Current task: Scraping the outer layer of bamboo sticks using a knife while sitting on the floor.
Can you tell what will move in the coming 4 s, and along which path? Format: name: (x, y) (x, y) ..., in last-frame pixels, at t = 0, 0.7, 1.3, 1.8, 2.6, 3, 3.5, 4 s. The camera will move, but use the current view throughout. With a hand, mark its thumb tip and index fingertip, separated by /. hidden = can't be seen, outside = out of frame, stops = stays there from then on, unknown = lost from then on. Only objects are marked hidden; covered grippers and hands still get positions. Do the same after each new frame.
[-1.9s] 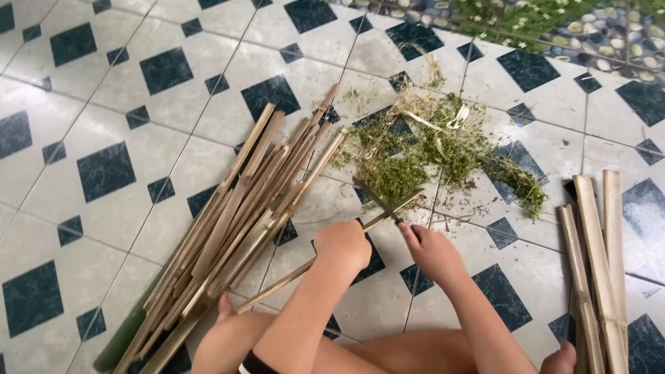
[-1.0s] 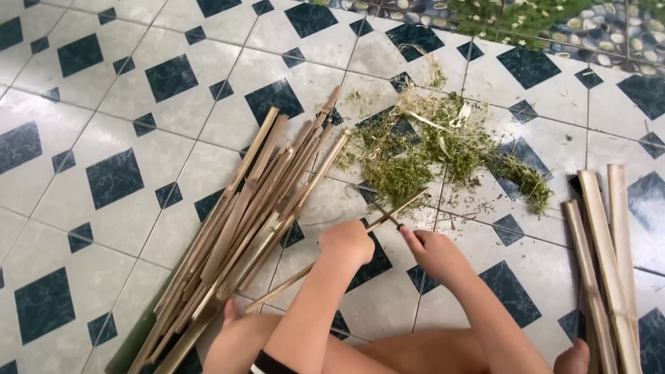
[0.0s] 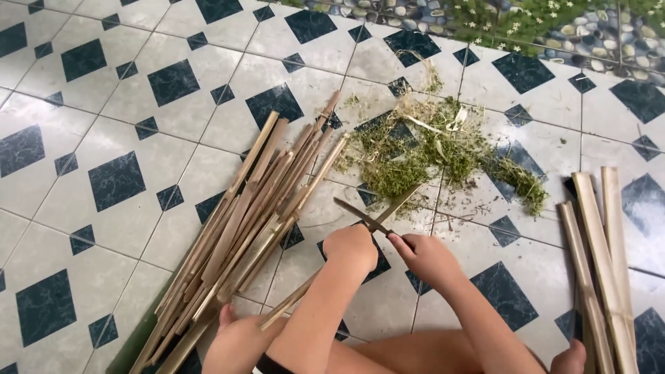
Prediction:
black-handled knife: (376, 225) (390, 210) (376, 212) (391, 192) (386, 206) (379, 216) (373, 219) (373, 218)
flat bamboo strip: (341, 255) (333, 253) (332, 257) (332, 253) (324, 247) (326, 241) stops
left hand: (361, 248)/(358, 259) (355, 243)/(350, 247) (352, 243)/(345, 245) (352, 242)/(346, 244) (340, 236)/(335, 242) (340, 231)/(336, 233) (340, 236)/(334, 233) (341, 236)/(335, 235)
right hand: (392, 236)/(401, 257) (404, 217)/(411, 233) (392, 224)/(395, 239) (402, 210)/(412, 228) (404, 215)/(412, 237) (400, 220)/(410, 242) (392, 229)/(395, 246) (392, 225)/(401, 261)

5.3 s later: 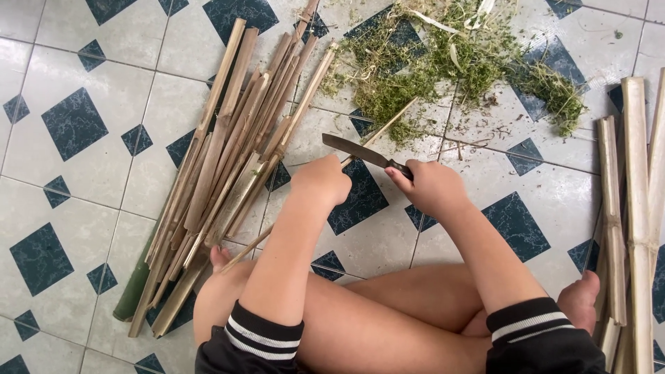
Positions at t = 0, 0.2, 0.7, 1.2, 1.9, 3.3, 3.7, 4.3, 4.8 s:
black-handled knife: (375, 158) (377, 153) (392, 134) (380, 144) (400, 130) (415, 130) (405, 140) (398, 146) (420, 137)
flat bamboo strip: (317, 187) (321, 185) (324, 191) (326, 192) (319, 206) (323, 204) (325, 207) (323, 205) (322, 199)
left hand: (336, 177)/(331, 173) (339, 176)/(334, 176) (348, 181)/(337, 175) (348, 184)/(338, 177) (346, 195)/(339, 191) (345, 193)/(340, 196) (348, 197)/(343, 198) (346, 194)/(340, 196) (344, 189)/(339, 192)
right hand: (394, 168)/(413, 187) (391, 167)/(417, 180) (407, 151)/(421, 179) (395, 156)/(408, 182) (407, 151)/(416, 176) (426, 142)/(435, 167) (418, 152)/(426, 169) (400, 158)/(421, 166) (428, 175)/(443, 171)

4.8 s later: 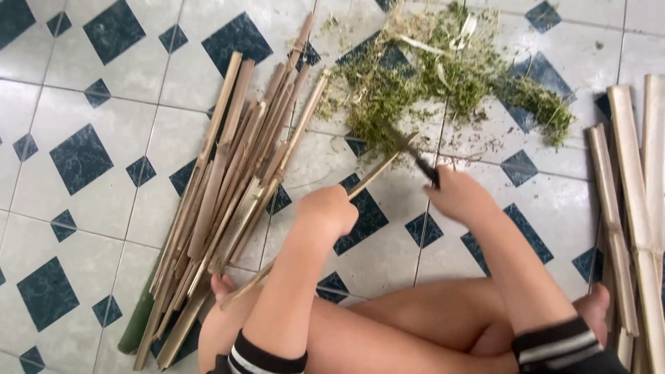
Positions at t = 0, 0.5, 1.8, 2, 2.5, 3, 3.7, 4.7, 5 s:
black-handled knife: (412, 155) (401, 154) (372, 179) (398, 150) (367, 182) (393, 156) (396, 168) (386, 169) (379, 174)
flat bamboo strip: (320, 218) (324, 214) (333, 214) (330, 213) stops
right hand: (423, 190)/(437, 186) (415, 173)/(428, 182) (414, 207)/(414, 212) (432, 183)/(431, 185) (400, 209)/(402, 219) (416, 189)/(421, 200) (401, 196)/(414, 211) (403, 191)/(415, 209) (396, 197)/(408, 212)

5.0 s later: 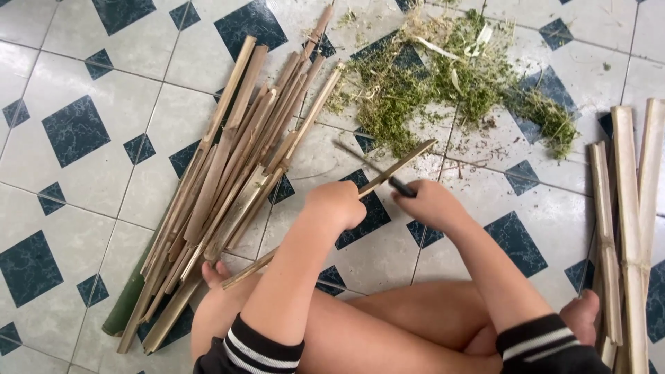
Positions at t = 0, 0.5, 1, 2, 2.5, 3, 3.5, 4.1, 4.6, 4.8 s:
black-handled knife: (381, 172) (403, 159) (393, 162) (385, 172) (381, 169) (397, 191) (439, 251) (441, 256) (433, 237) (430, 231)
flat bamboo strip: (329, 213) (330, 211) (331, 209) (334, 205) (333, 201) (359, 210) (391, 237) (399, 271) (374, 267) (383, 264)
left hand: (350, 207)/(346, 214) (349, 206)/(343, 213) (348, 205)/(346, 210) (350, 197)/(349, 204) (353, 193)/(349, 197) (372, 214)/(357, 203) (417, 256)/(380, 235) (392, 285)/(387, 262) (370, 281)/(370, 253) (382, 283)/(381, 254)
right hand: (397, 197)/(409, 212) (411, 190)/(420, 203) (408, 190)/(417, 204) (422, 193)/(427, 209) (408, 200)/(415, 216) (413, 221)/(416, 210) (458, 297)/(464, 268) (474, 299)/(473, 271) (463, 267)/(463, 254) (454, 262)/(456, 247)

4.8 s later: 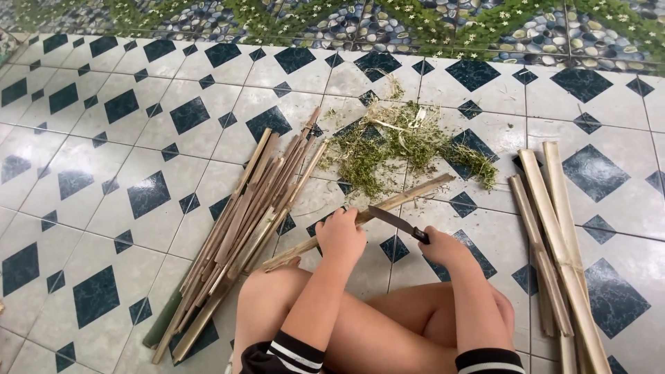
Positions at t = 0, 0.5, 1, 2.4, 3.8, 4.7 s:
black-handled knife: (402, 224) (406, 221) (402, 212) (397, 201) (392, 203) (398, 191)
flat bamboo strip: (357, 219) (373, 212) (381, 203) (393, 187) (390, 188) (377, 183)
left hand: (356, 229)/(356, 215) (361, 222)/(368, 216) (365, 208)/(368, 217) (385, 199)/(376, 207) (383, 197)/(375, 206) (376, 195)/(369, 197)
right hand: (421, 243)/(425, 238) (424, 244)/(429, 232) (416, 239)/(425, 234) (415, 231)/(424, 227) (407, 236)/(416, 231) (422, 220)/(427, 216)

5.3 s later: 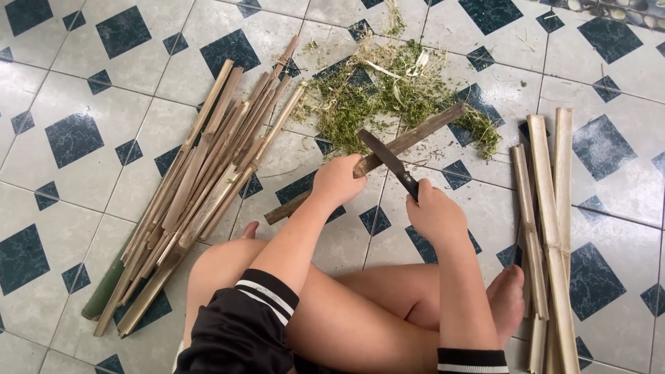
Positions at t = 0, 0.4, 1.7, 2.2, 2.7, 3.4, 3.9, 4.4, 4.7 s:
black-handled knife: (393, 163) (404, 153) (400, 153) (393, 165) (396, 154) (394, 156) (394, 153) (390, 150) (383, 157)
flat bamboo strip: (366, 164) (361, 160) (360, 163) (359, 170) (359, 161) (356, 159) (359, 155) (359, 149) (360, 145)
right hand: (414, 197)/(423, 193) (416, 180)/(428, 182) (413, 178)/(422, 172) (404, 185)/(412, 178) (407, 181)/(419, 173) (405, 181)/(418, 175) (402, 177)/(418, 173) (398, 174)/(415, 171) (389, 176)/(406, 175)

